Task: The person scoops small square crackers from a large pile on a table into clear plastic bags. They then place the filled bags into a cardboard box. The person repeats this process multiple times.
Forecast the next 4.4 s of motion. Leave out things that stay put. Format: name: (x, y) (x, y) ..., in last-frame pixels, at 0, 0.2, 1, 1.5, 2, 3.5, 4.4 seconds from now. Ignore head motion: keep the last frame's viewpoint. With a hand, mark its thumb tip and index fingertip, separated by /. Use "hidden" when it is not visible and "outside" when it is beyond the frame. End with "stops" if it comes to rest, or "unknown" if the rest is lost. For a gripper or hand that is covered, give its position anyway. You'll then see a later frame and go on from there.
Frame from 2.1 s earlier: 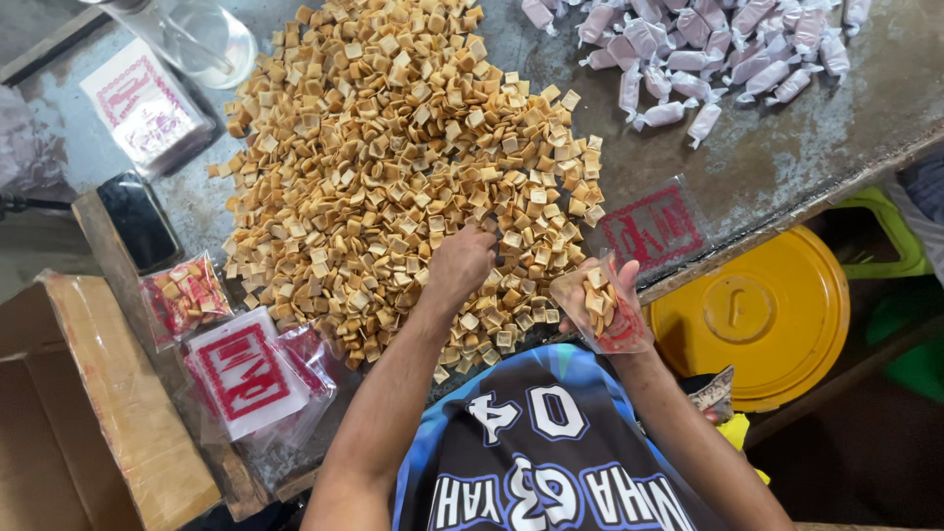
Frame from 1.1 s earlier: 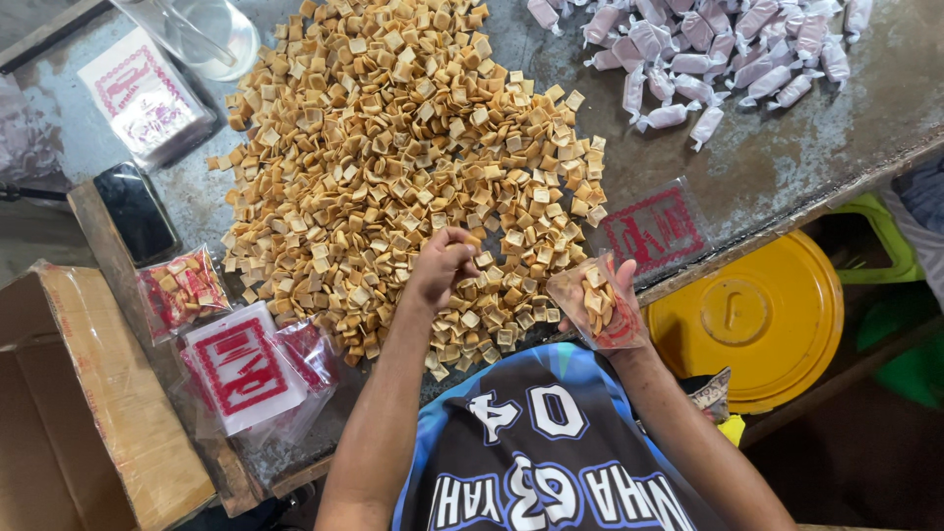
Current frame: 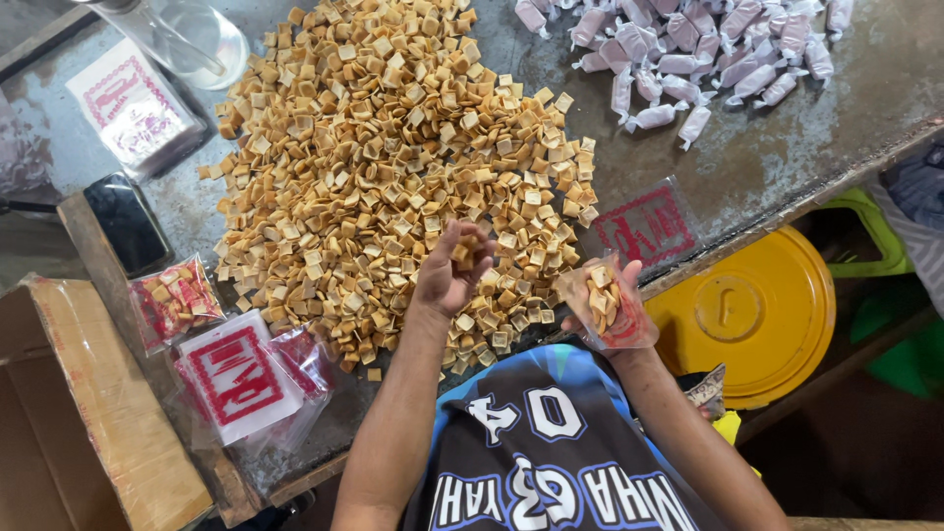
clear plastic bag with red print, holding crackers: (608, 304) (625, 304) (613, 295) (614, 296) (614, 298) (599, 281) (504, 290)
left hand: (450, 220)/(472, 228) (446, 220)/(443, 224) (468, 232)/(464, 227) (480, 260)/(477, 255) (492, 220)/(490, 219) (484, 180)/(475, 176) (472, 229)/(479, 225)
right hand: (642, 262)/(594, 274) (653, 271)/(612, 273) (642, 257)/(608, 271) (642, 265)/(610, 271) (639, 263)/(607, 265) (644, 272)/(595, 259) (550, 262)/(489, 263)

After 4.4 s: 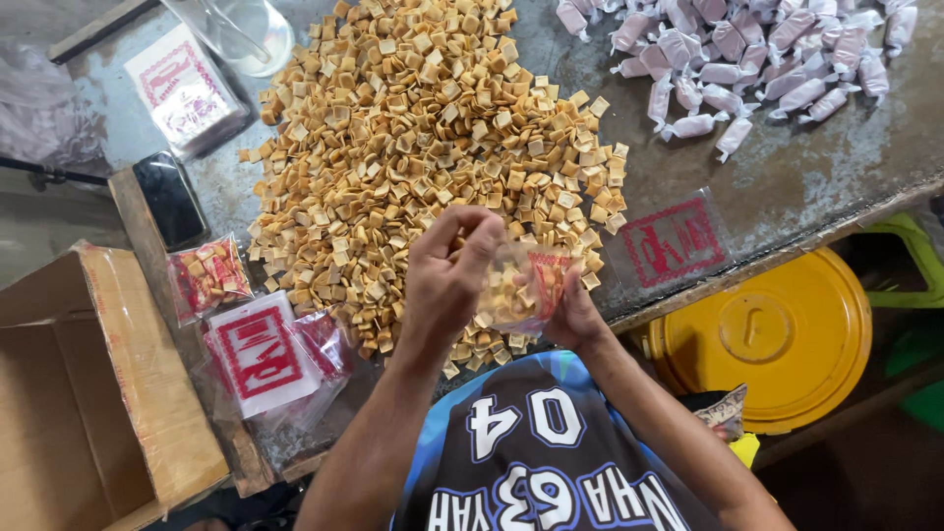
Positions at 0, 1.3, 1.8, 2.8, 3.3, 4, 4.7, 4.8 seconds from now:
clear plastic bag with red print, holding crackers: (525, 288) (632, 294) stops
left hand: (497, 224)/(505, 220) (510, 228)/(505, 218) (505, 253)/(508, 237) (513, 243)/(503, 238) (488, 218)/(491, 203) (475, 219)/(484, 211) (502, 259)/(493, 256) (505, 257)/(499, 257)
right hand: (573, 264)/(511, 260) (669, 278)/(614, 277) (664, 272)/(608, 272) (669, 280)/(618, 280) stops

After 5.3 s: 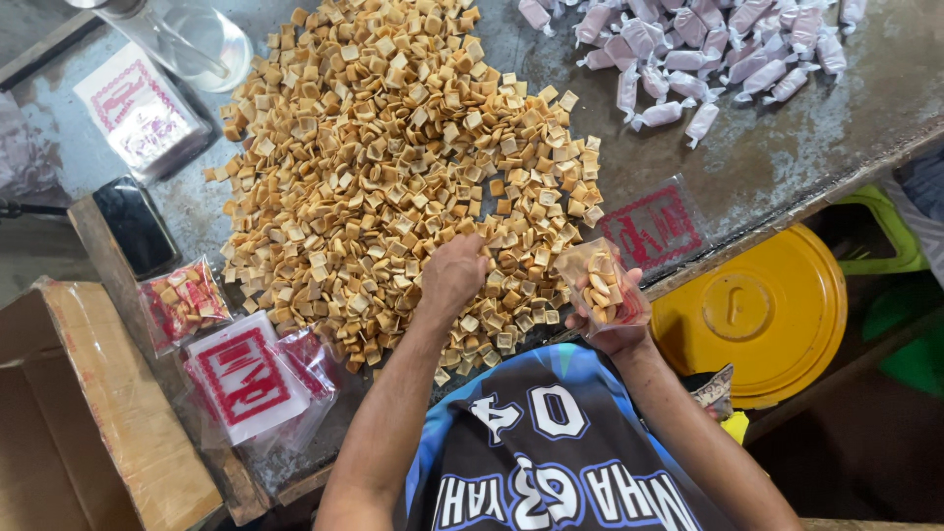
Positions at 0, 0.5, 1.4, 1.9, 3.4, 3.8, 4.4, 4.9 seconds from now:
clear plastic bag with red print, holding crackers: (602, 286) (598, 285) (601, 283) (599, 284) (590, 292) (592, 291) (582, 296) (604, 288)
left hand: (485, 262)/(479, 254) (490, 260)/(482, 256) (483, 283)/(478, 280) (454, 240)/(461, 241) (477, 239)/(472, 232) (476, 229)/(466, 229) (485, 239)/(481, 239) (524, 235)/(520, 222)
right hand: (643, 267)/(588, 270) (642, 269)/(585, 278) (641, 268)/(592, 269) (640, 271)/(590, 265) (639, 281)/(584, 275) (644, 277)/(584, 275) (630, 286)/(576, 279) (646, 273)/(599, 266)

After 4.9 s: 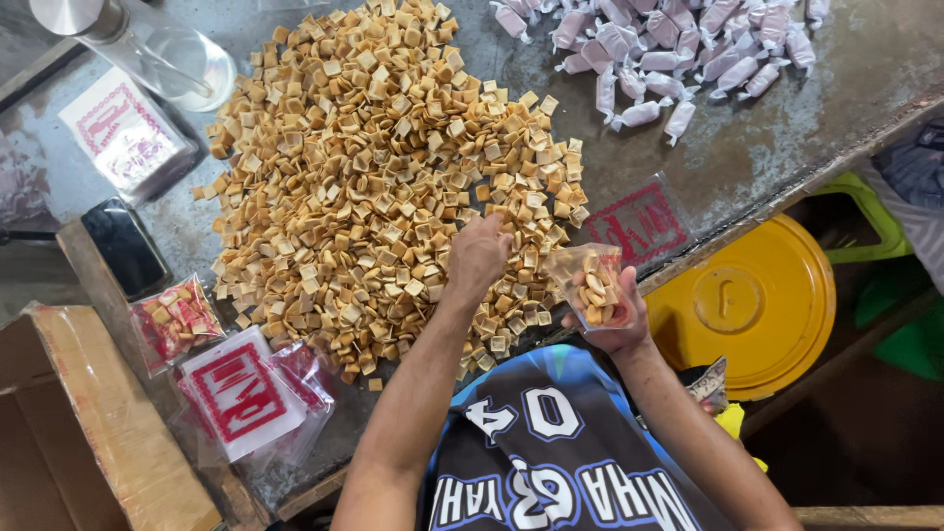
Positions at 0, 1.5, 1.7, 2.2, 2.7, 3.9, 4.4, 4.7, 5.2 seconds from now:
clear plastic bag with red print, holding crackers: (592, 288) (495, 294) (489, 290) (504, 295) (612, 277) (562, 284) stops
left hand: (511, 240)/(506, 227) (475, 290)/(483, 259) (449, 294)/(462, 272) (498, 315)/(507, 257) (543, 193)/(536, 166) (402, 280)/(402, 264) (442, 274)/(433, 269) (381, 254)/(386, 254) (444, 261)/(433, 261)
right hand: (632, 271)/(585, 266) (508, 296)/(479, 277) (517, 291)/(486, 267) (535, 249)/(487, 258) (639, 255)/(589, 259) (582, 253)/(540, 269) stops

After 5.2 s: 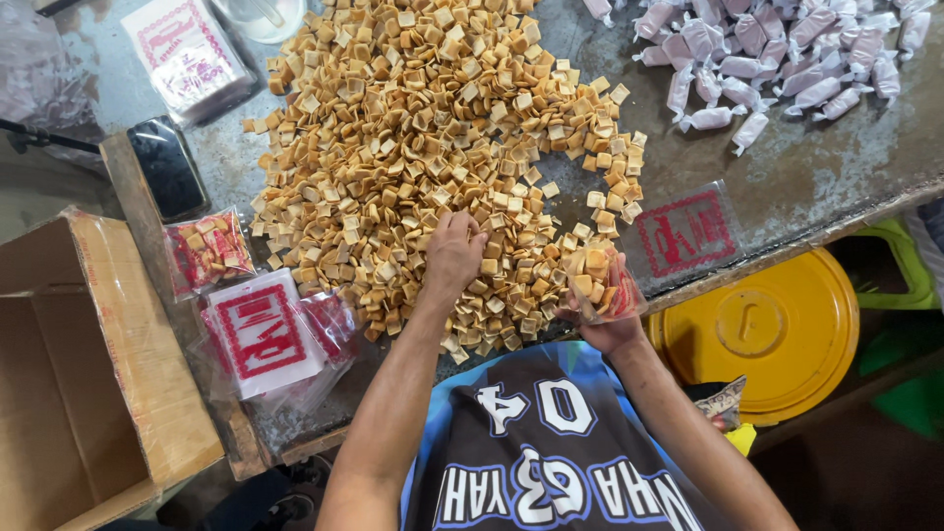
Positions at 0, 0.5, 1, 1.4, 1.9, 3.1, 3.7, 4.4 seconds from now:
handful of square crackers: (446, 253) (457, 253) (469, 254) hidden hidden (424, 223) hidden hidden
left hand: (487, 237)/(477, 235) (502, 254)/(490, 253) (456, 223)/(477, 231) (487, 252)/(493, 252) (467, 194)/(466, 186) (439, 219)/(429, 202) (479, 206)/(475, 201) (369, 179)/(381, 201)
right hand: (624, 257)/(578, 261) (621, 254)/(574, 258) (624, 254)/(576, 258) (629, 257)/(576, 260) (633, 254)/(581, 259) (637, 263)/(591, 267) (644, 262)/(595, 263) (618, 263)/(570, 270)

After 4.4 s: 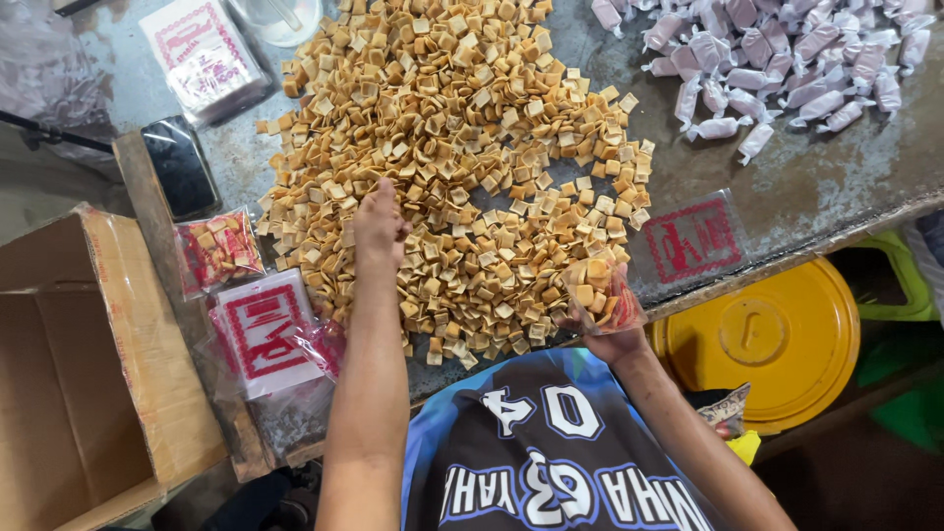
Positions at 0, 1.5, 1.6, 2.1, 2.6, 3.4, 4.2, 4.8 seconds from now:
clear plastic bag with red print, holding crackers: (602, 294) (597, 295) (595, 294) (568, 272) (538, 265) (521, 269) (517, 223) (628, 255)
handful of square crackers: hidden hidden hidden (489, 229) (511, 255) hidden hidden hidden
left hand: (382, 178)/(393, 199) (438, 196)/(426, 188) (435, 198)/(422, 190) (516, 243)/(511, 216) (546, 236)/(549, 233) (493, 287)/(501, 244) (504, 223)/(522, 215) (460, 195)/(460, 193)
right hand: (627, 265)/(580, 272) (632, 259)/(581, 265) (630, 259)/(583, 258) (611, 238)/(549, 243) (562, 242)/(513, 248) (510, 285)/(499, 263) (531, 261)/(524, 220) (652, 263)/(601, 247)

